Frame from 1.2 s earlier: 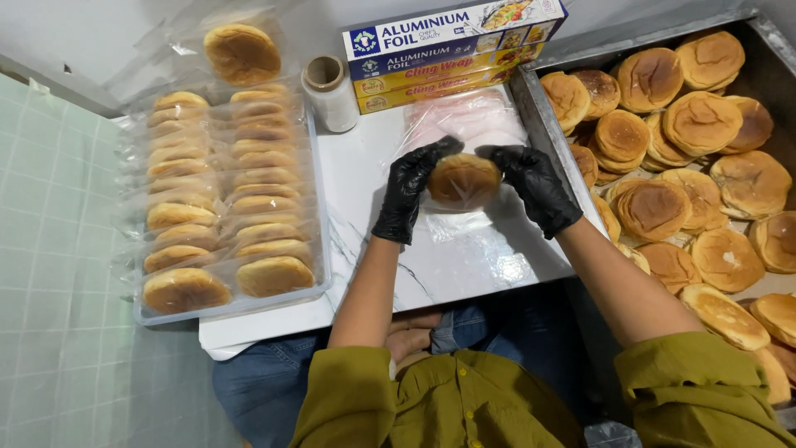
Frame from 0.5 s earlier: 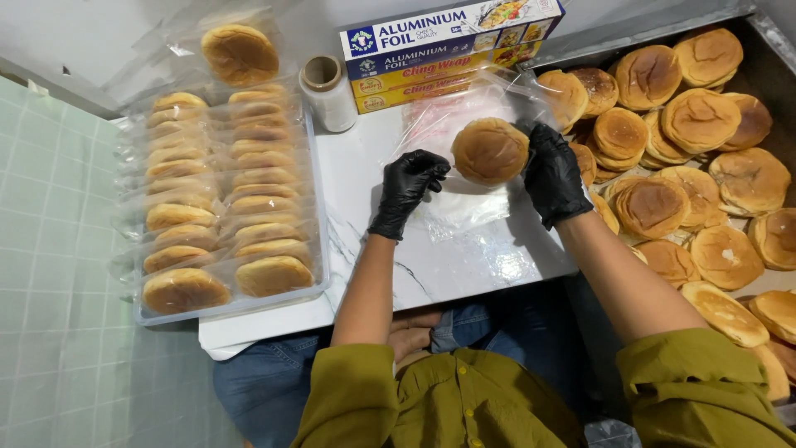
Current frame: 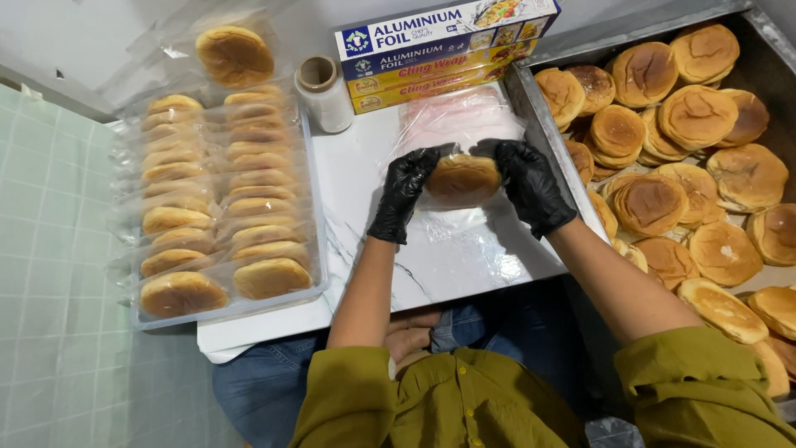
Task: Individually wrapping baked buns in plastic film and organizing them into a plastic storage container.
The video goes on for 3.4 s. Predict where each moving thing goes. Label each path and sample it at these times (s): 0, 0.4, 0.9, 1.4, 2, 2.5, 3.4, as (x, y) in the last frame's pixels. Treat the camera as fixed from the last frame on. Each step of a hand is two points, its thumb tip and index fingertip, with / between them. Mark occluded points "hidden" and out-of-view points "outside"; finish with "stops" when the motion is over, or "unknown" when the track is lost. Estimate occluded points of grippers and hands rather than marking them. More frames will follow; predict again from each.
golden bun in clear plastic wrapper: (463, 179) (464, 164) (457, 136) (458, 142) (457, 145) (464, 154) (453, 141)
left hand: (440, 155)/(442, 147) (438, 146)/(431, 142) (431, 145)/(423, 135) (430, 148)/(430, 150) (415, 144)/(411, 141) (473, 168)/(457, 140) (437, 154)/(428, 135)
right hand: (497, 144)/(494, 148) (506, 134)/(513, 132) (504, 137)/(506, 128) (507, 141)/(509, 134) (505, 141)/(508, 129) (503, 146)/(507, 131) (485, 169)/(481, 131)

